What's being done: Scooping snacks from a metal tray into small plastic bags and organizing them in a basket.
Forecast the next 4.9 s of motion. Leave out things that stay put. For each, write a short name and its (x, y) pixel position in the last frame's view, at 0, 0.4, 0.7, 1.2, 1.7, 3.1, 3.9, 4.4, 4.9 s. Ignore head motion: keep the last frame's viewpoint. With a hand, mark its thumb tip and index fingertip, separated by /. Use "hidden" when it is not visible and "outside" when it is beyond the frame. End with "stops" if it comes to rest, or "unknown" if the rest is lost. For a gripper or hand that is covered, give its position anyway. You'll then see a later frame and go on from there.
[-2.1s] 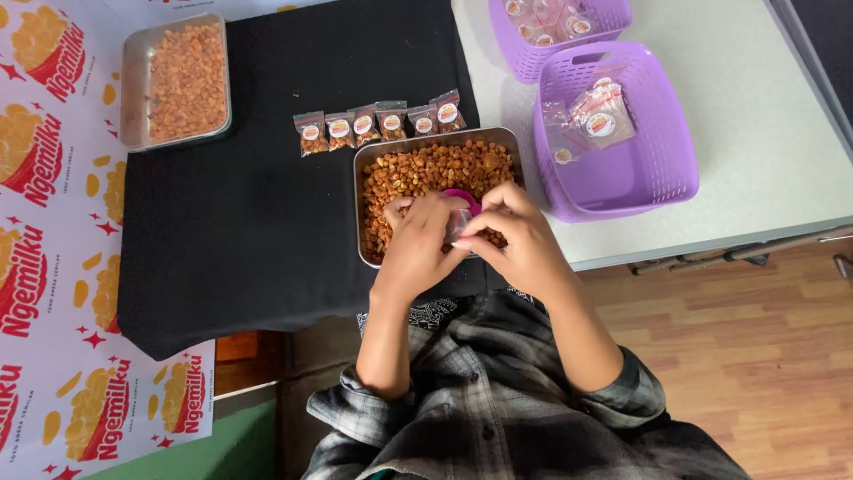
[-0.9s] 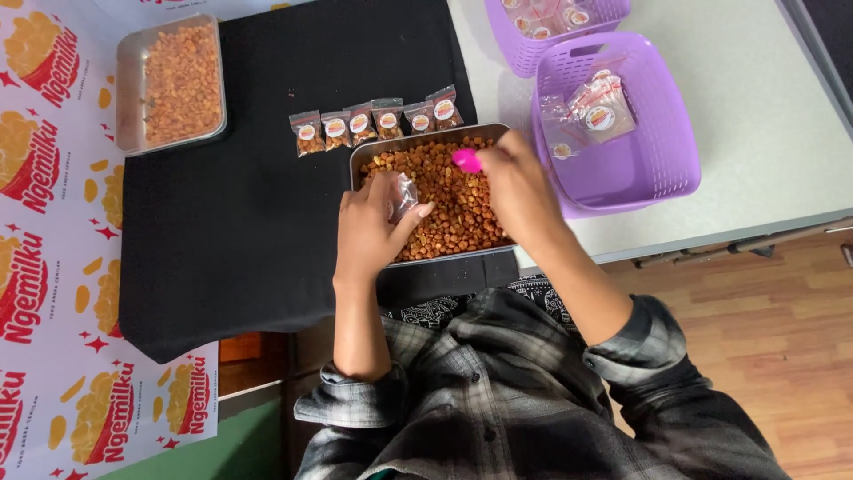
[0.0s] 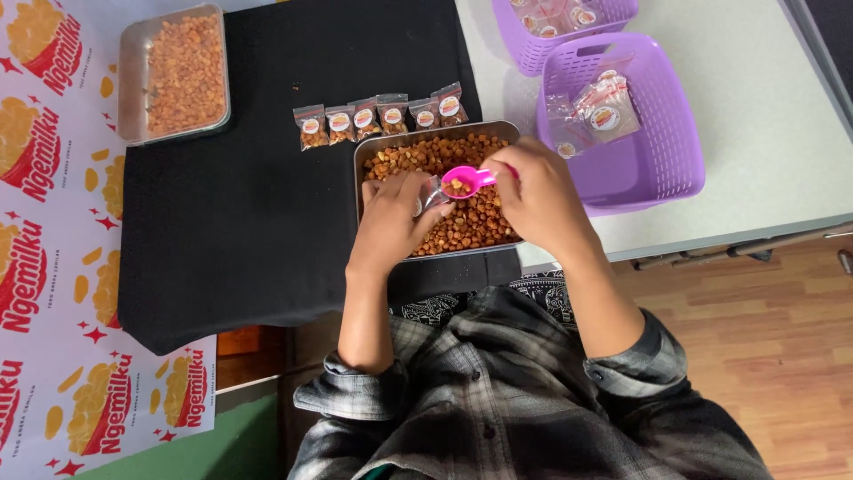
pink plastic measuring scoop: (472, 180) (451, 164) (473, 152) (465, 183) (472, 187) (460, 163) (493, 184) (473, 187) (484, 183)
small clear zip bag with round sticker: (431, 195) (434, 187) (420, 174) (424, 180) (424, 181) (431, 190) (407, 182) (403, 179) (424, 187)
left hand: (453, 211)/(431, 186) (456, 194)/(431, 180) (436, 181)/(422, 176) (440, 182)/(438, 164) (448, 185)/(427, 169) (458, 200)/(436, 186) (433, 169)/(420, 172) (420, 173)/(409, 171) (448, 183)/(440, 163)
right hand: (499, 166)/(487, 176) (454, 154)/(457, 159) (479, 144)/(480, 146) (473, 171)/(471, 179) (480, 179)/(487, 203) (464, 151)/(473, 164) (492, 181)/(499, 184) (472, 187)/(484, 205) (495, 176)/(504, 199)

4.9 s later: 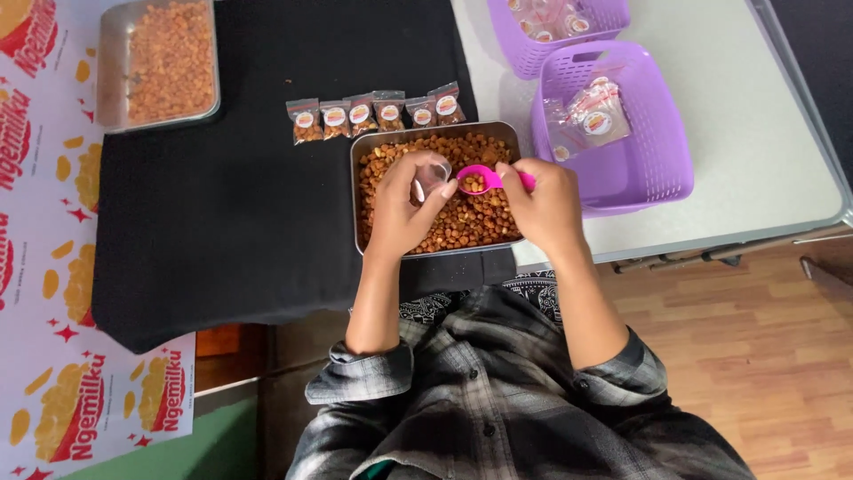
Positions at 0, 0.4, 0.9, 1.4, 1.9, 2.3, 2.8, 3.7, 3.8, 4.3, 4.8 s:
pink plastic measuring scoop: (486, 179) (488, 154) (448, 160) (485, 173) (473, 180) (487, 178) (481, 173) (460, 189) (463, 184) (454, 165) (441, 162)
left hand: (454, 177)/(446, 157) (465, 189)/(450, 171) (457, 184)/(439, 172) (442, 173)/(440, 165) (443, 176)/(436, 163) (446, 178)/(441, 165) (452, 184)/(441, 170) (434, 170)/(428, 161) (441, 171)/(431, 163) (458, 184)/(442, 169) (452, 179)/(435, 169)
right hand: (497, 172)/(505, 195) (513, 130)/(512, 159) (455, 156)/(472, 160) (490, 168)/(497, 177) (485, 174)/(493, 194) (494, 176)/(503, 189) (501, 165)/(501, 185) (472, 177)/(469, 204) (479, 177)/(476, 202) (471, 147)/(487, 178) (454, 156)/(469, 172)

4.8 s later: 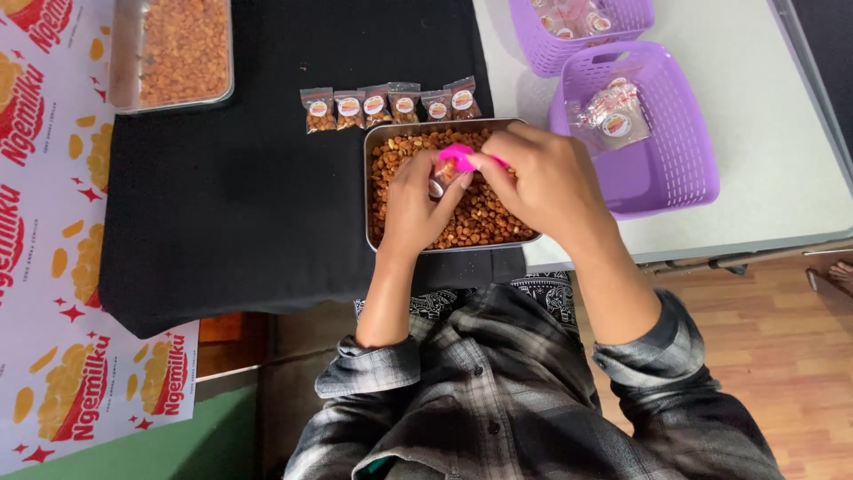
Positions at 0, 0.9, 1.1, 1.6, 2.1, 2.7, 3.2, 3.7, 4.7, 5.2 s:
pink plastic measuring scoop: (464, 157) (513, 211) (537, 196) stops
small clear zip bag with round sticker: (441, 179) (439, 161) (454, 178) (469, 200) (467, 207) (315, 137) (342, 147) (355, 151) (362, 148) (362, 148)
left hand: (468, 176)/(451, 164) (487, 166)/(442, 146) (490, 177)/(460, 159) (464, 177)/(467, 183) (460, 184)/(461, 197) (292, 116)/(298, 125) (341, 141)/(320, 135) (358, 162)/(342, 145) (359, 154)/(344, 130) (404, 235)/(411, 231)
right hand: (474, 152)/(487, 168) (508, 187)/(509, 182) (471, 173)/(467, 165) (475, 177)/(471, 182) (468, 189)/(467, 190) (479, 193)/(480, 201) (472, 207)/(472, 209) (466, 213)/(465, 214) (600, 131)/(601, 132) (619, 131)/(649, 122)

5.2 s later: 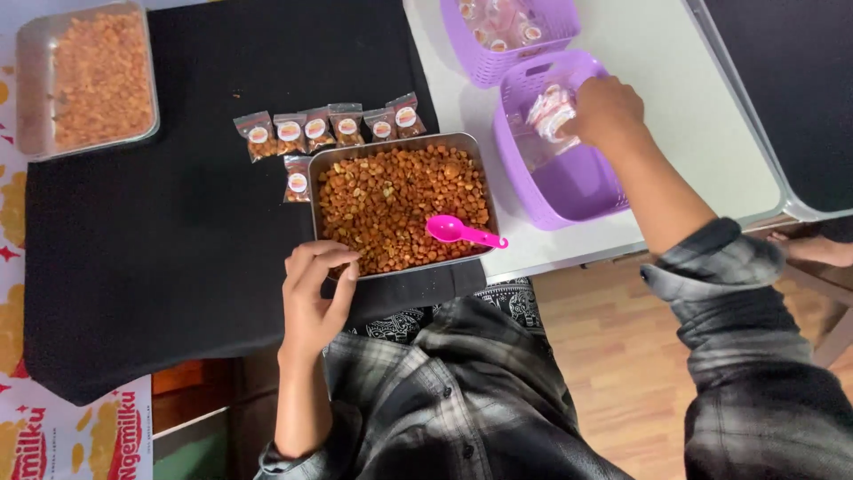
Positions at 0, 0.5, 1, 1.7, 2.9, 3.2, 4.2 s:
small clear zip bag with round sticker: hidden (579, 106) (432, 262) (409, 264) (414, 261) (408, 268) (367, 224)
clear zip bag with red strip and round sticker: hidden (574, 137) (574, 178) stops
left hand: (353, 266)/(360, 260) (367, 269)/(374, 262) (433, 258)/(448, 226) (436, 260)/(433, 257) (417, 281)/(420, 225) (400, 291)/(413, 247) (370, 228)/(393, 214)
right hand: (559, 135)/(585, 125) (586, 99)/(601, 138) (443, 275)/(443, 277) (420, 264)/(421, 252) (416, 266)/(428, 269) (413, 285)/(421, 281) (442, 234)/(445, 218)

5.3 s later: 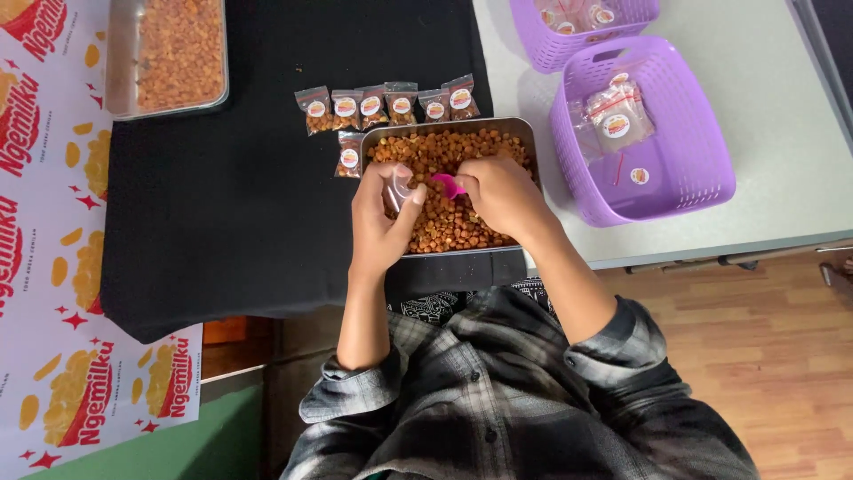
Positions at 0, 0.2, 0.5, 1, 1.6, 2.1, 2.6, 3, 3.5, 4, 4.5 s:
pink plastic measuring scoop: (452, 185) (459, 187) (471, 182) (470, 186) (463, 190) (453, 183) (470, 161) (484, 188) (463, 194) (472, 193) (474, 174)
small clear zip bag with round sticker: (399, 191) (398, 188) (412, 193) (425, 201) (437, 203) (437, 191) (418, 183) (413, 179) (392, 179) (408, 176) (437, 190)
left hand: (419, 188)/(408, 179) (414, 195)/(409, 179) (426, 200)/(421, 180) (453, 215)/(434, 184) (465, 220)/(441, 187) (460, 205)/(436, 174) (448, 178)/(431, 166) (432, 176)/(435, 173) (405, 173)/(412, 169) (415, 176)/(418, 161) (465, 203)/(450, 165)
right hand: (465, 173)/(453, 179) (471, 176)/(465, 190) (493, 173)/(486, 195) (494, 169)/(497, 200) (472, 171)/(478, 189) (458, 168)/(470, 180) (475, 162)/(483, 167) (483, 179)/(496, 190) (470, 185)/(488, 215) (485, 183)/(495, 216) (482, 159)/(503, 192)

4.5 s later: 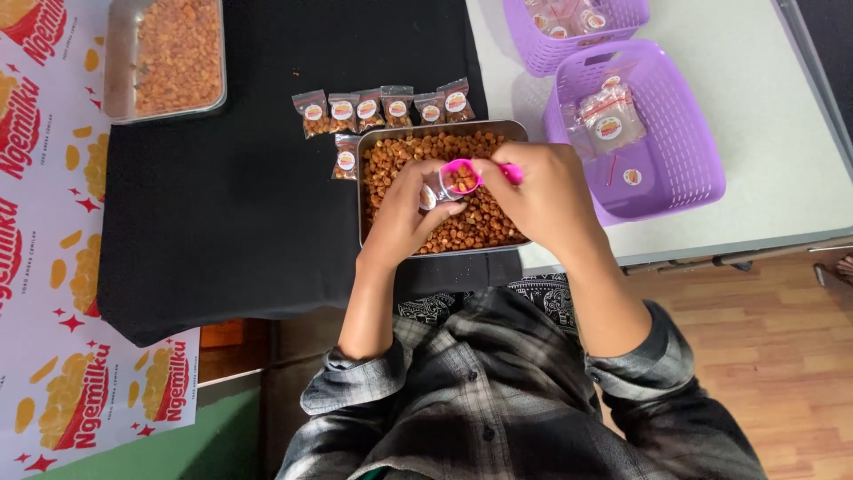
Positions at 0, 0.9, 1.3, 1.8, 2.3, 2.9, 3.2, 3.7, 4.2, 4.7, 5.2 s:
pink plastic measuring scoop: (471, 175) (499, 168) (472, 189) (498, 193) (465, 189) (478, 179) (479, 198) (467, 197) (497, 202) stops
small clear zip bag with round sticker: (435, 191) (417, 180) (410, 184) (438, 196) (444, 201) (429, 192) (425, 186) (425, 181) (438, 190) (454, 210) (447, 207)
left hand: (462, 204)/(447, 167) (428, 188)/(427, 163) (427, 190)/(422, 166) (458, 207)/(454, 179) (467, 209)/(456, 177) (459, 205)/(438, 170) (454, 191)/(426, 168) (436, 192)/(427, 166) (454, 205)/(454, 175) (442, 192)/(447, 194) (434, 186)/(441, 194)
right hand: (479, 160)/(500, 192) (499, 163)/(513, 173) (473, 189)/(486, 209) (518, 182)/(522, 214) (465, 177)/(480, 191) (494, 164)/(492, 185) (486, 196)/(497, 199) (445, 202)/(455, 175) (457, 185)/(451, 186) (461, 182)/(456, 193) (453, 193)/(451, 195)

